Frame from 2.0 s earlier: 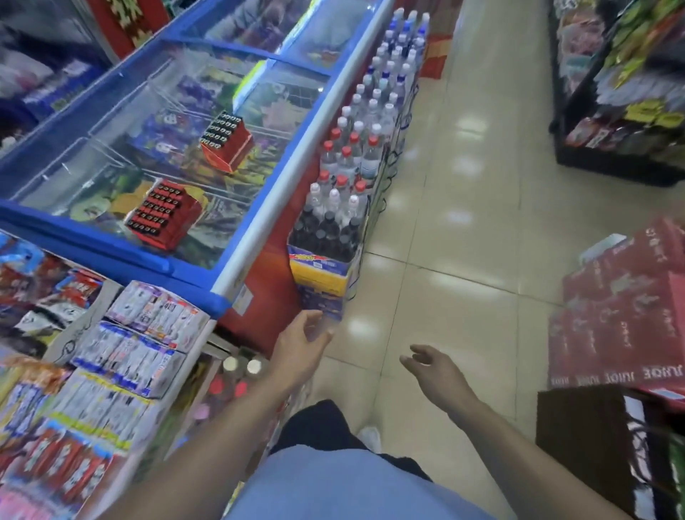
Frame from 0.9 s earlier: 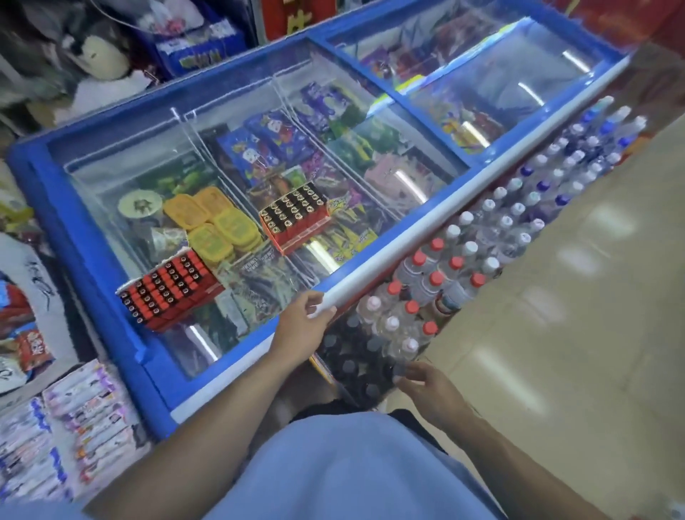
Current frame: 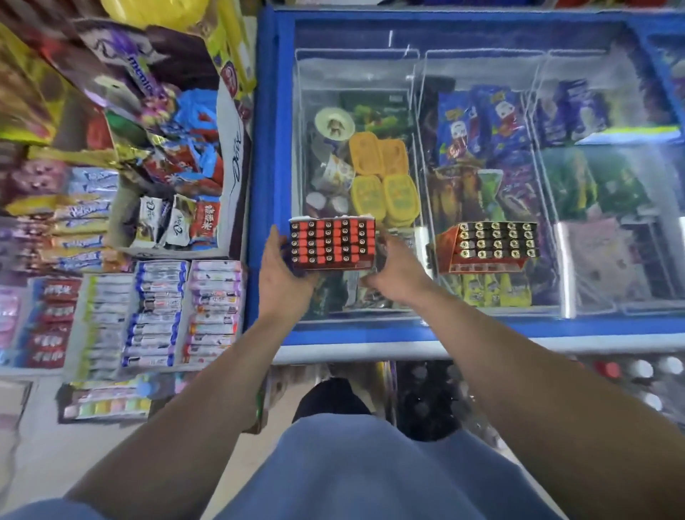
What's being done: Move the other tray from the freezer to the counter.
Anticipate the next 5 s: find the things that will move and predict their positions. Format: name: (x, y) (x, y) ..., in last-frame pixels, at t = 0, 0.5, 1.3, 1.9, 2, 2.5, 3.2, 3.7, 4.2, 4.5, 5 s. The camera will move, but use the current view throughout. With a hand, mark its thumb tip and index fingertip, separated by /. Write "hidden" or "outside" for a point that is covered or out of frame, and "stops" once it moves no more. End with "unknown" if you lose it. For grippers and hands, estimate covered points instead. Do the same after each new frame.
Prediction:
red lighter tray with white rim: (333, 242) (351, 244) (321, 403) outside outside outside outside outside outside outside outside
left hand: (322, 269)/(280, 230) (346, 273)/(326, 231) (319, 435)/(268, 372) outside outside outside outside outside outside outside outside
right hand: (355, 290)/(369, 230) (372, 282)/(385, 235) (346, 434)/(365, 362) outside outside outside outside outside outside outside outside

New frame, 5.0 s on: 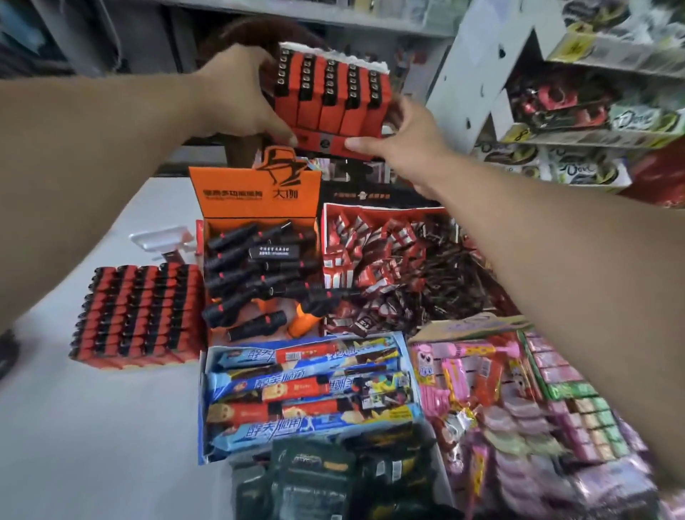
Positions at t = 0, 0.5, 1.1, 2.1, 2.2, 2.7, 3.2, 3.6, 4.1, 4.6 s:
red lighter tray with white rim: (332, 102) (318, 127) (315, 133) (360, 147) (360, 147) hidden hidden hidden hidden hidden
left hand: (296, 145)/(283, 81) (290, 155)/(277, 109) (269, 155)/(269, 106) (588, 318)/(585, 280) outside outside outside outside outside outside
right hand: (339, 144)/(368, 104) (337, 173)/(360, 125) (339, 180)/(351, 140) (644, 369)/(632, 335) outside outside outside outside outside outside

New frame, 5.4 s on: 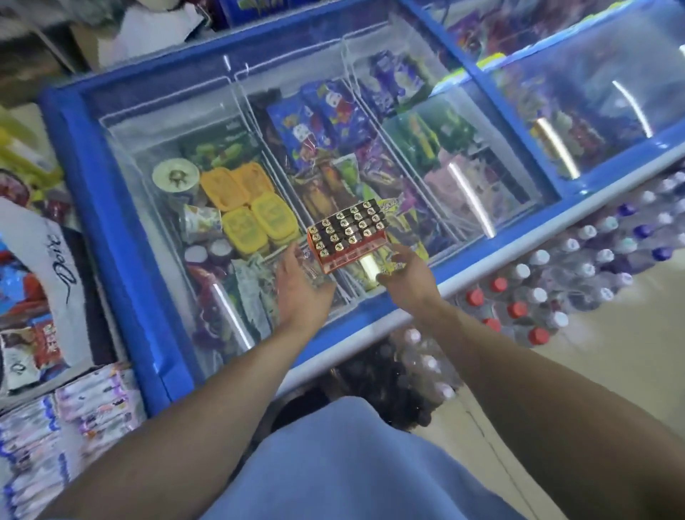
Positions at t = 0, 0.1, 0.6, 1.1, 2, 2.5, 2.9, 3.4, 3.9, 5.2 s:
red tray of gold-topped lighters: (348, 236) (348, 235) (346, 248) (325, 302) outside outside outside outside outside outside
left hand: (332, 282)/(295, 242) (338, 277)/(299, 233) (341, 279)/(309, 237) (323, 351)/(277, 293) outside outside outside outside outside outside
right hand: (380, 276)/(391, 250) (375, 266)/(381, 232) (358, 279)/(363, 232) (350, 340)/(355, 287) outside outside outside outside outside outside

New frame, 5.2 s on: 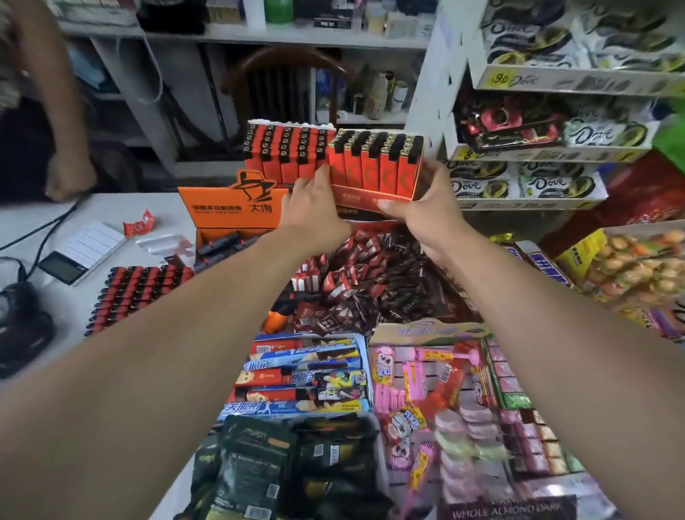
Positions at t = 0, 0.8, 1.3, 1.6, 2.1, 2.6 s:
left hand: (352, 225)/(326, 172) (337, 243)/(343, 177) (332, 237)/(348, 169) (336, 230)/(347, 172) (326, 188)/(329, 181) (319, 200)/(330, 182)
right hand: (381, 209)/(416, 165) (405, 197)/(426, 159) (405, 182)/(408, 192) (405, 185)/(408, 192) (392, 194)/(398, 199) (391, 195)/(393, 199)

